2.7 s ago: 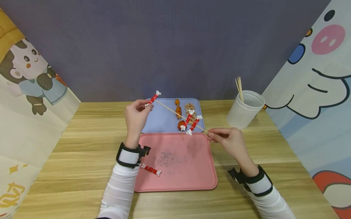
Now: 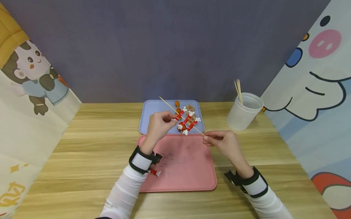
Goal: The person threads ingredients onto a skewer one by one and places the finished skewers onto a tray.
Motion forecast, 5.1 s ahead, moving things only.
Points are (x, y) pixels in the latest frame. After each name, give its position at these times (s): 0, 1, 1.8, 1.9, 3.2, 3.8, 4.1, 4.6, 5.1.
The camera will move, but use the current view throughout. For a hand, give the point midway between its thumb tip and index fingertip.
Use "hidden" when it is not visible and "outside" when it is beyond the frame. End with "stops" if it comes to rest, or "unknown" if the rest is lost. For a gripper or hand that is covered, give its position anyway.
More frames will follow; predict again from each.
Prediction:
wooden skewer with red and white pieces: (185, 118) (196, 117) (206, 120) (206, 120) (191, 118) (184, 118) (183, 119) (178, 120) (178, 120)
red and white toy sausage: (179, 115) (192, 115) (203, 117) (203, 116) (187, 115) (181, 116) (178, 117) (175, 118) (174, 119)
red and white toy sausage: (154, 172) (154, 172) (151, 170) (151, 170) (158, 123) (152, 107) (152, 104) (150, 98) (150, 99)
left hand: (178, 120) (164, 145) (145, 164) (145, 164) (154, 127) (149, 110) (148, 106) (146, 101) (147, 102)
right hand: (206, 137) (216, 137) (225, 139) (225, 139) (213, 137) (208, 137) (207, 137) (204, 138) (203, 139)

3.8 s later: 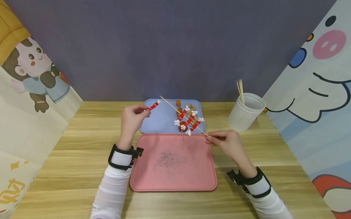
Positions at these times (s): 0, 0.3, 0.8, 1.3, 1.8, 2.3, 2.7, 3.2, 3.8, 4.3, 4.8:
red and white toy sausage: (154, 106) (153, 103) (151, 97) (152, 98) (152, 99) (153, 100) (154, 100) (155, 101) (154, 102) (156, 102) (173, 107)
left hand: (150, 109) (149, 105) (147, 100) (148, 101) (149, 101) (150, 103) (151, 104) (150, 104) (149, 105) (153, 105) (169, 111)
right hand: (209, 137) (208, 138) (205, 138) (204, 139) (204, 139) (204, 140) (205, 140) (208, 138) (209, 137) (206, 138) (201, 140)

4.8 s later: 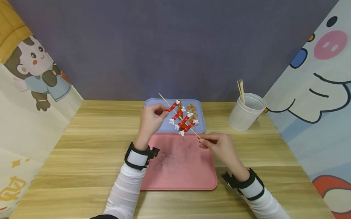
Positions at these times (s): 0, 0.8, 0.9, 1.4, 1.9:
wooden skewer with red and white pieces: (181, 117) (181, 121) (182, 121) (174, 117) (169, 115)
red and white toy sausage: (177, 116) (178, 118) (178, 118) (172, 111) (169, 111)
left hand: (170, 111) (171, 112) (168, 111) (137, 116) (123, 120)
right hand: (201, 140) (197, 146) (194, 145) (179, 134) (172, 131)

